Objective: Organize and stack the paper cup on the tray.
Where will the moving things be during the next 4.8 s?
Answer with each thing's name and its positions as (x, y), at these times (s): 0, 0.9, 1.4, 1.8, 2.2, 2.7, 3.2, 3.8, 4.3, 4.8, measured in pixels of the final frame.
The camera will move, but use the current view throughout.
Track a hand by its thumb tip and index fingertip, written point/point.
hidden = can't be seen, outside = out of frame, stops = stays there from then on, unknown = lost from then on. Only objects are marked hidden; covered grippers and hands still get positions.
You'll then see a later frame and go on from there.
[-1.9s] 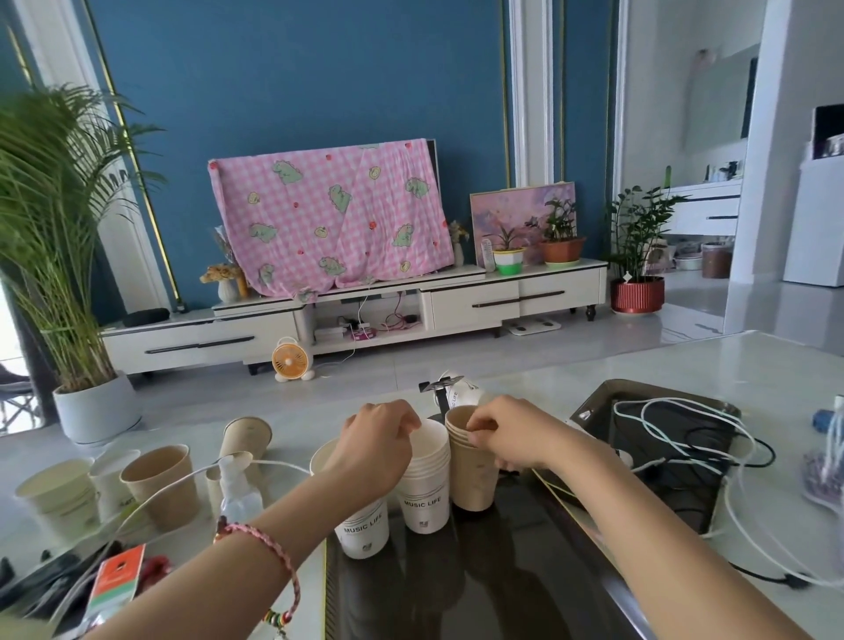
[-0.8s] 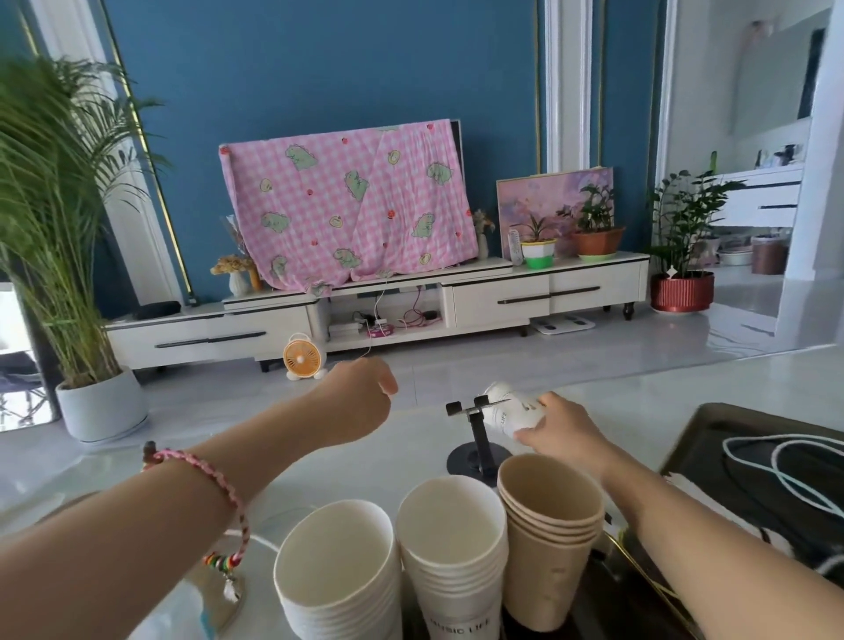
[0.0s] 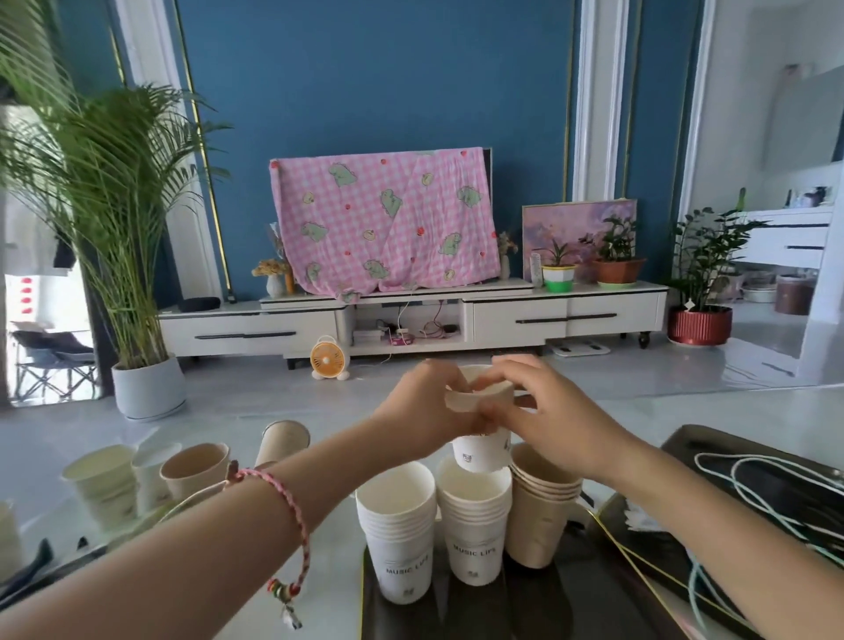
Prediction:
white paper cup: (480, 425) hidden hidden hidden hidden (470, 471) stops
white paper cup: (7, 541) hidden hidden hidden outside (278, 464) (374, 553) hidden hidden hidden
white paper cup: (105, 486) (105, 486) (105, 486) (90, 478) (154, 319) (500, 357) (428, 354) (390, 497) hidden hidden
brown paper cup: (198, 475) (198, 475) (198, 475) (198, 475) (198, 475) (198, 475) (198, 475) (198, 475) (198, 475) (202, 493)
left hand: (495, 420)/(467, 404) (99, 435)/(141, 410) outside/(4, 504) unknown
right hand: (472, 396)/(463, 386) (305, 434)/(294, 441) (99, 481)/(92, 483) (56, 499)/(73, 498) (124, 366)/(122, 336) (494, 388)/(474, 370) (453, 378)/(434, 375) (401, 475)/(364, 480) (273, 449)/(244, 465) (255, 418)/(273, 422)

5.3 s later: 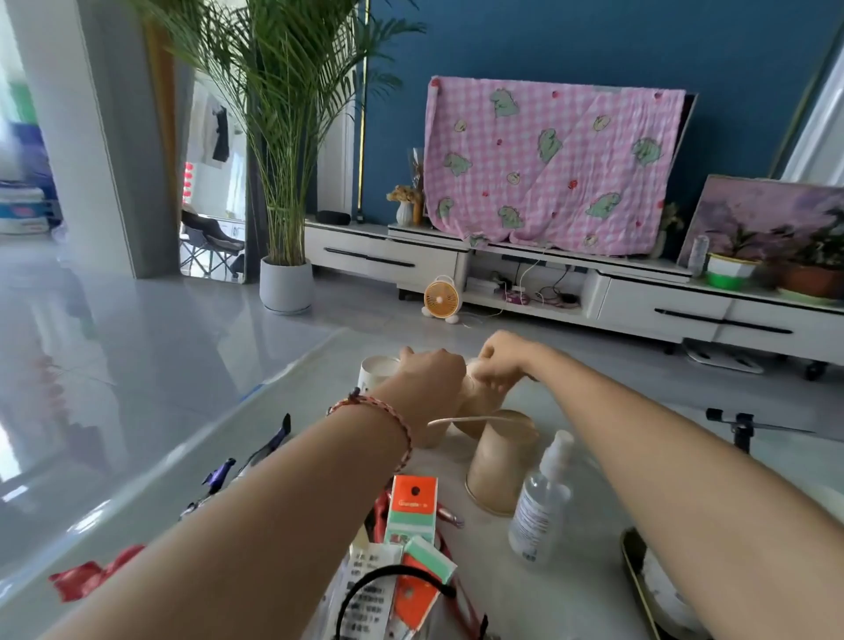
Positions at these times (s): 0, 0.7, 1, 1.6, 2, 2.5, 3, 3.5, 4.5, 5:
brown paper cup: (430, 420) outside outside hidden hidden hidden hidden hidden hidden hidden
brown paper cup: (477, 400) outside outside outside outside outside outside hidden hidden hidden
white paper cup: (377, 373) (377, 373) (377, 373) (377, 373) (377, 373) (377, 373) (377, 373) (389, 401) outside outside
brown paper cup: (501, 462) (501, 462) (501, 462) (501, 462) (501, 462) (501, 462) (501, 462) (509, 473) outside outside
left hand: (454, 377)/(450, 394) outside outside outside (783, 442)/(790, 415) (448, 398)/(470, 370) (417, 356)/(383, 335) (401, 380)/(372, 356) outside outside
right hand: (480, 375)/(480, 375) outside outside outside outside (750, 445)/(706, 428) (503, 364)/(536, 373) (486, 431)/(534, 448) outside outside

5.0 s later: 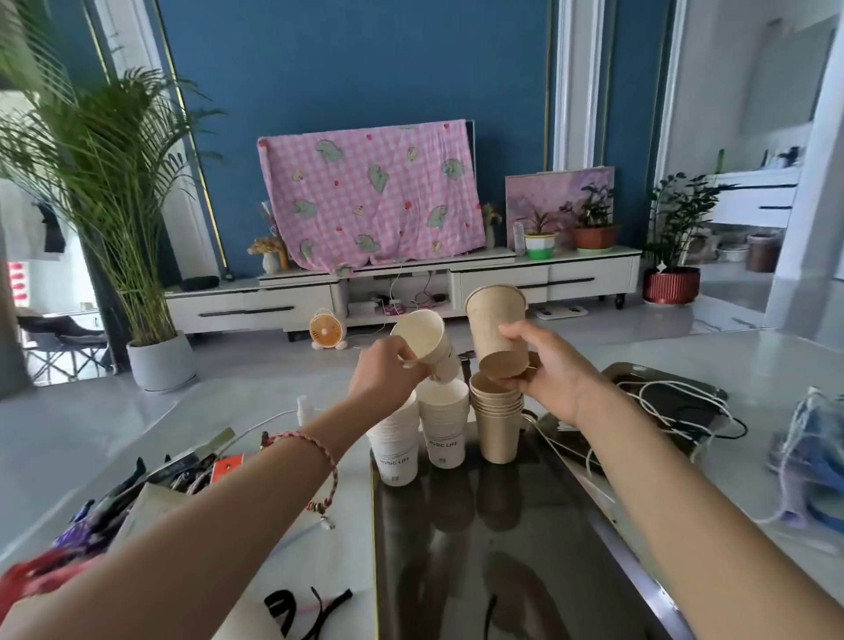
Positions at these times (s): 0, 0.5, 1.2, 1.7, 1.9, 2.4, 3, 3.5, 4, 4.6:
white paper cup: (427, 344) (445, 389) (444, 389) hidden hidden hidden hidden hidden hidden hidden
brown paper cup: (497, 330) (525, 333) (493, 384) (476, 397) (476, 397) (476, 397) (476, 397) hidden hidden hidden
white paper cup: hidden hidden hidden outside outside outside (78, 622) (410, 364) (433, 369) (417, 406)
roll of tissue paper: (237, 623) (237, 623) (237, 623) (237, 623) (237, 623) (237, 623) (237, 623) (237, 623) (237, 623) outside
left hand: (430, 361)/(413, 363) (446, 385)/(430, 343) (426, 410)/(423, 377) (367, 524)/(365, 477) (267, 596)/(276, 543) outside outside (308, 606)/(299, 557) (318, 622)/outside (289, 618)/(225, 572)
right hand: (495, 330)/(493, 332) (507, 344)/(554, 305) (484, 378)/(513, 327) (404, 431)/(409, 407) (334, 497)/(342, 476) outside/(168, 549) outside/(44, 603) (439, 360)/(433, 365) (458, 361)/(452, 367) (293, 473)/(295, 478)

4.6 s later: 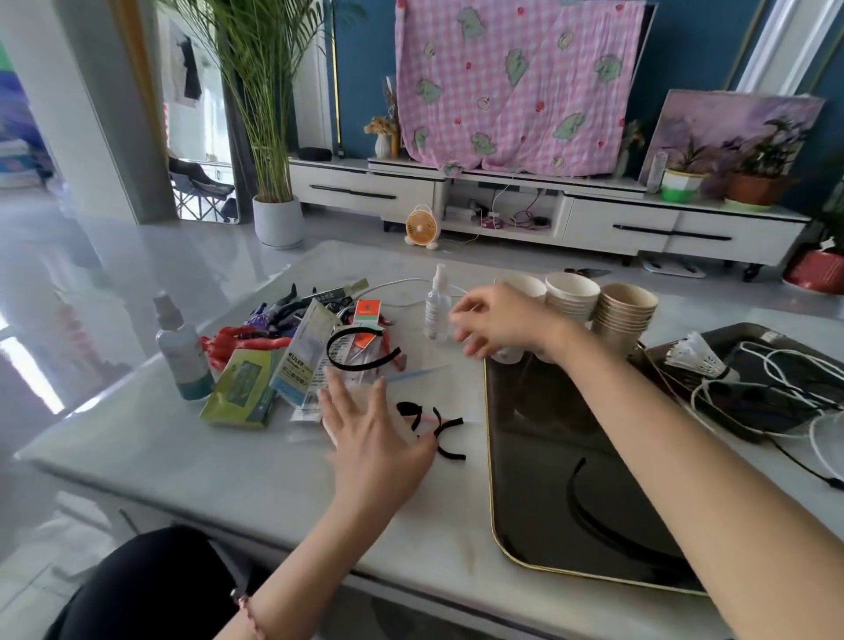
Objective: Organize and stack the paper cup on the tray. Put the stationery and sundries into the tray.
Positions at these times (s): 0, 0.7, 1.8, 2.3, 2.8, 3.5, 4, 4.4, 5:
roll of tissue paper: (363, 422) (476, 351) (524, 364) (524, 364) (521, 365) (519, 347) stops
left hand: (432, 414)/(385, 372) (490, 381)/(440, 327) (496, 421)/(507, 406) (495, 427)/(508, 418) (493, 429)/(507, 426) (496, 427)/(514, 431) (495, 432)/(509, 433) (487, 416)/(498, 410) (366, 434)/(383, 411)
right hand: (452, 315)/(448, 321) (460, 340)/(480, 317) (568, 308)/(561, 277) (574, 304)/(558, 293) (523, 363)/(534, 339) (633, 308)/(634, 281) (514, 385)/(525, 379) (526, 402)/(523, 401) (445, 408)/(423, 375)

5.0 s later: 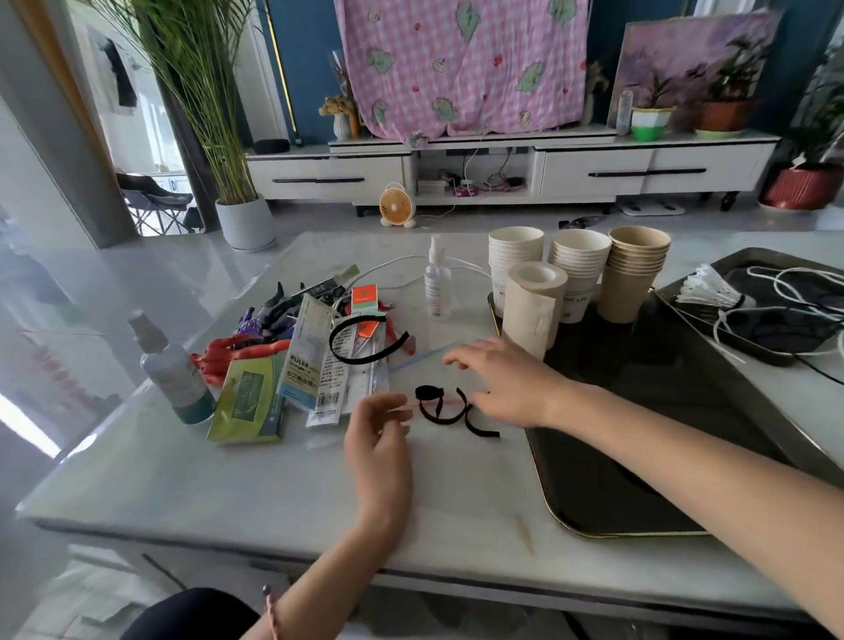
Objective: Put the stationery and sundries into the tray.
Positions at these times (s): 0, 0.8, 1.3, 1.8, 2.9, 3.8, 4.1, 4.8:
thin pink stick: (442, 402) (485, 357) (512, 328) (557, 454) stops
thin blue stick: (422, 358) (422, 358) hidden hidden (553, 364) (497, 437) stops
small coiled black strip: (429, 396) (429, 396) (439, 353) stops
left hand: (392, 427)/(406, 399) (401, 416)/(413, 384) (423, 369)/(435, 345) (407, 363)/(407, 344) (518, 366)/(522, 348) (521, 406)/(524, 355) (506, 401)/(517, 353) (458, 404)/(472, 351)
right hand: (470, 385)/(440, 355) (448, 381)/(452, 384) (533, 337)/(521, 343) (575, 401)/(566, 407) (548, 344)/(547, 348) outside (792, 412)/(774, 410) (681, 352)/(690, 351)

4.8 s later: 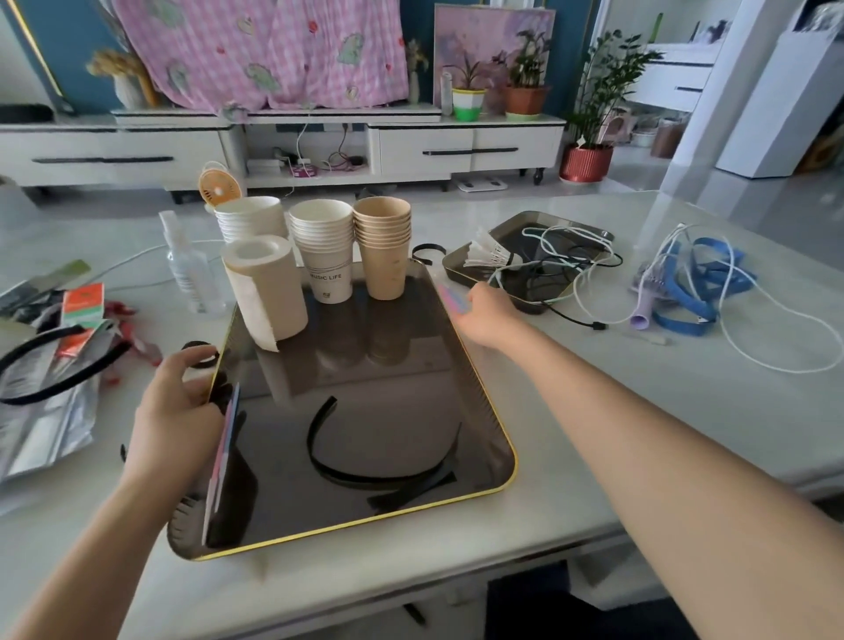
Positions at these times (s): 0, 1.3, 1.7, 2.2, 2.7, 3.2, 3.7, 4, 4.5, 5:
thin blue stick: (455, 298) (399, 377) (286, 370) (211, 423) (211, 467) stops
thin pink stick: (446, 298) (383, 351) (347, 363) (339, 339) (293, 386) (242, 460) (229, 471) (225, 468) (218, 462) (287, 458)
thin purple stick: (451, 296) (420, 356) (378, 374) (370, 352) (331, 394) (305, 420) (238, 466) stops
black headband: (380, 478) (380, 478) (380, 478) (380, 478) (380, 478) (380, 478) (380, 478) (380, 478) (335, 484) (418, 405)
left hand: (210, 416)/(220, 349) (351, 344)/(369, 343) (306, 362)/(307, 364) (194, 384)/(232, 392) (194, 406)/(244, 391) (245, 405)/(273, 391) (211, 399)/(228, 400) (205, 402)/(222, 396) (176, 385)/(206, 371) (271, 349)/(300, 335)
right hand: (457, 313)/(466, 311) (396, 372)/(404, 383) (348, 381)/(342, 389) (343, 352)/(331, 357) (296, 404)/(296, 409) (274, 410)/(277, 425) (249, 427)/(260, 403) (217, 428)/(211, 437) (307, 431)/(332, 425) (373, 340)/(369, 342)

